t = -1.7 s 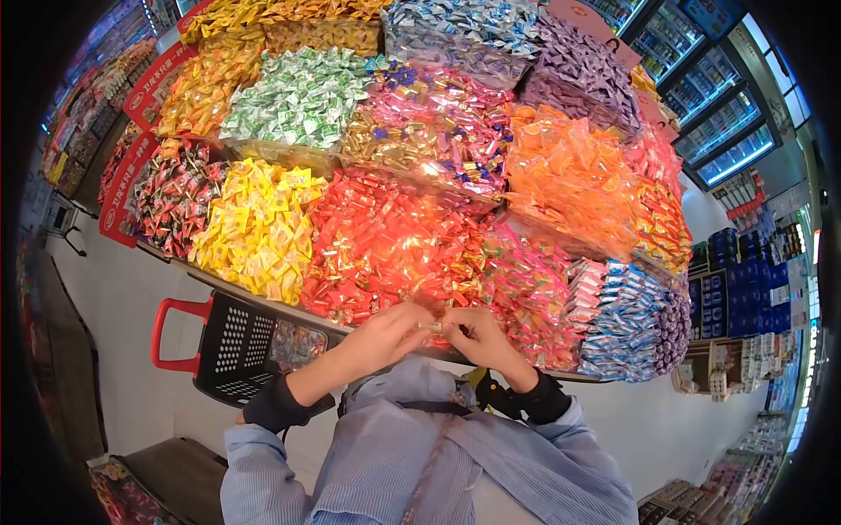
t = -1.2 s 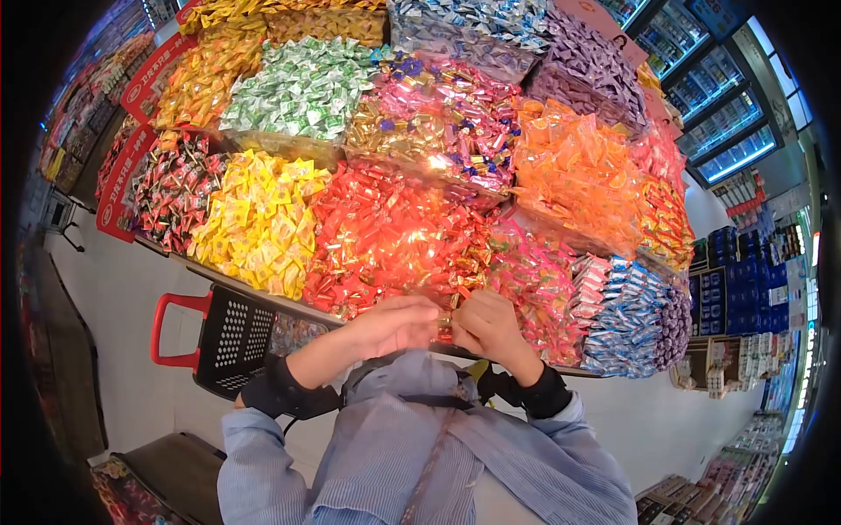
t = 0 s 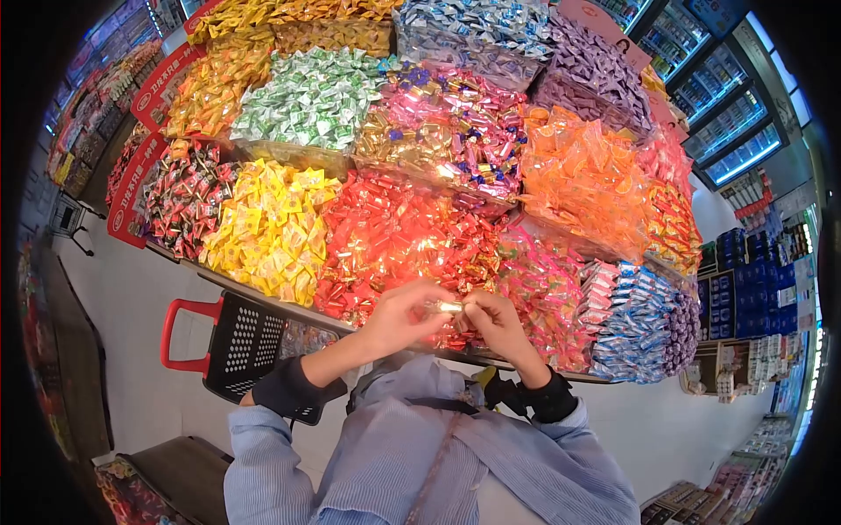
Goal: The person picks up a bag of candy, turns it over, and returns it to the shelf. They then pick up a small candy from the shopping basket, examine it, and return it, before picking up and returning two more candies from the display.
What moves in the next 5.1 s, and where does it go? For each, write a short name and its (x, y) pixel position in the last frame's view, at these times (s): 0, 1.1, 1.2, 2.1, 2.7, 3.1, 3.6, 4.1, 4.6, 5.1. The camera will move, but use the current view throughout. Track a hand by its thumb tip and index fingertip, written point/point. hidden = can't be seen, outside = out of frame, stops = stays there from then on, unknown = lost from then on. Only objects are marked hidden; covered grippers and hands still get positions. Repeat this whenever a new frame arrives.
small gold foil candy: (449, 307) (440, 91) (443, 92) hidden hidden hidden hidden hidden hidden hidden
left hand: (442, 318)/(445, 300) (438, 102)/(438, 94) (439, 103)/(440, 95) (416, 160)/(423, 148) (423, 160)/(425, 151) (448, 181)/(457, 172) (457, 176)/(464, 164) (454, 171)/(461, 158) (345, 240)/(344, 225) (251, 350)/(246, 341)
right hand: (468, 306)/(464, 312) (504, 298)/(503, 286) (502, 297)/(502, 285) (497, 302)/(492, 293) (500, 306)/(496, 298) (503, 310)/(496, 301) (499, 309)/(493, 302) (501, 310)/(495, 302) (484, 319)/(478, 312) (388, 352)/(381, 345)

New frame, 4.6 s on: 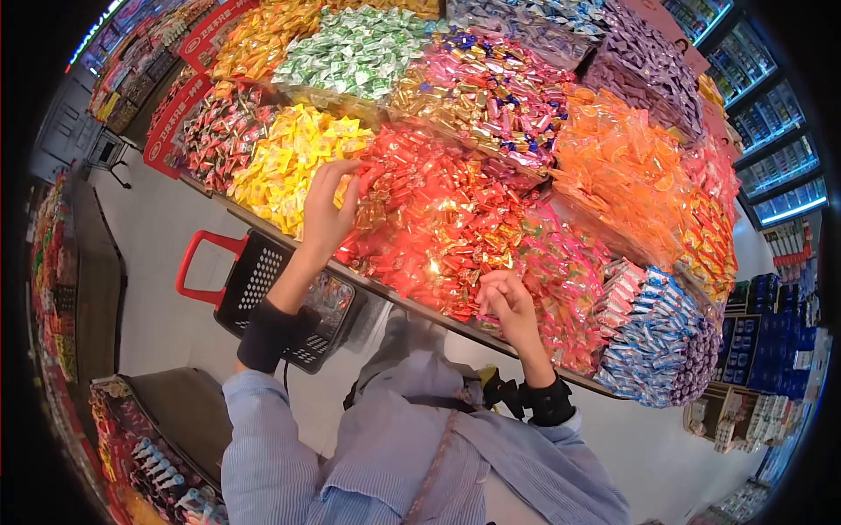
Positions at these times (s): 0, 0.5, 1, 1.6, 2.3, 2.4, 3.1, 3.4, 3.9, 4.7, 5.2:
left hand: (356, 180)/(357, 165) (254, 281)/(251, 271) (231, 340)/(226, 333) (265, 348)/(262, 343) (304, 343)/(302, 339) (306, 343)/(304, 339) (306, 339)/(304, 335) (313, 320)/(310, 317) (336, 295)/(335, 293) (334, 293)/(334, 294) (289, 303)/(288, 304)
right hand: (489, 289)/(484, 280) (382, 304)/(377, 295) (297, 319)/(293, 314) (304, 313)/(303, 312) (322, 311)/(323, 313) (321, 310)/(323, 312) (320, 310)/(322, 313) (324, 304)/(325, 306) (316, 291)/(317, 293) (310, 295)/(310, 296) (266, 298)/(265, 299)

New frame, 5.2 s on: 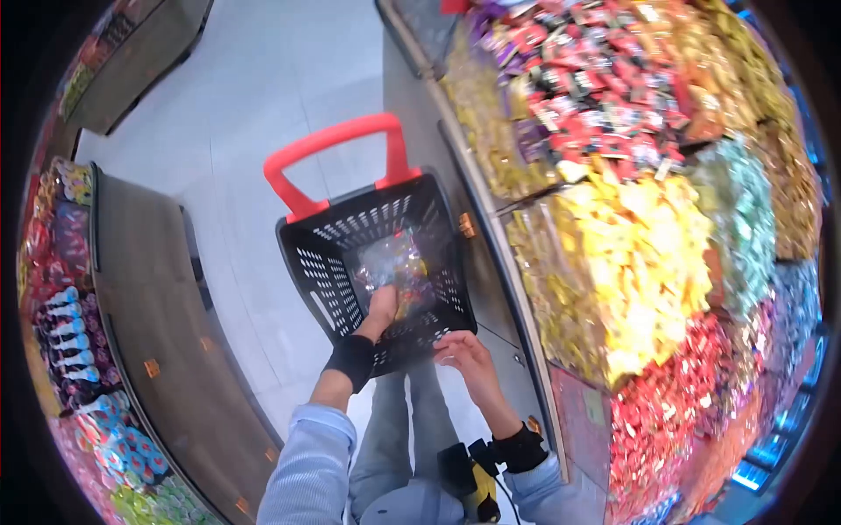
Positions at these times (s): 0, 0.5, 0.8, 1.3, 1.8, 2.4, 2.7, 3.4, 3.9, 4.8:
yellow wrapped snack packet: (398, 282) (436, 359) (551, 487) (665, 506) (682, 478) (718, 470) (714, 477) (716, 458) (711, 451) (713, 452)
left hand: (398, 294)/(394, 292) (422, 354)/(414, 343) (537, 489)/(537, 469) (656, 510)/(658, 498) (676, 488)/(676, 480) (720, 456)/(723, 435) (727, 459)/(723, 448) (729, 448)/(724, 439) (728, 438)/(719, 431) (732, 436)/(723, 432)
right hand: (454, 345)/(446, 340) (517, 428)/(507, 417) (586, 499)/(586, 468) (671, 509)/(678, 494) (681, 476)/(685, 473) (708, 490)/(719, 487) (691, 504)/(705, 505) (703, 475)/(702, 460) (698, 463)/(687, 463) (704, 468)/(689, 464)

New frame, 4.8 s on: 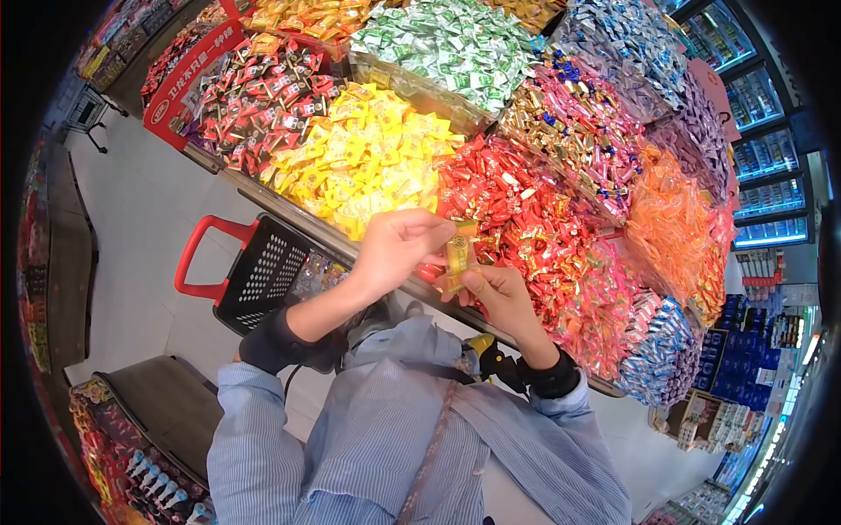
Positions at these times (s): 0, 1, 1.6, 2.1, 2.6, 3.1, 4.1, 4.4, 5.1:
yellow wrapped snack packet: (459, 255) (426, 247) (357, 132) outside outside hidden hidden hidden hidden
left hand: (449, 229)/(453, 231) (408, 259)/(413, 230) (348, 143)/(347, 123) outside outside (293, 8)/outside (316, 337)/(309, 329) (298, 355)/(290, 347) (277, 363)/(274, 356)
right hand: (464, 275)/(445, 281) (448, 246)/(443, 257) (433, 218)/(426, 217) (450, 197)/(443, 195) (453, 207)/(445, 202) (440, 255)/(430, 247) (436, 362)/(423, 358) (383, 367)/(376, 365) (322, 335)/(319, 336)

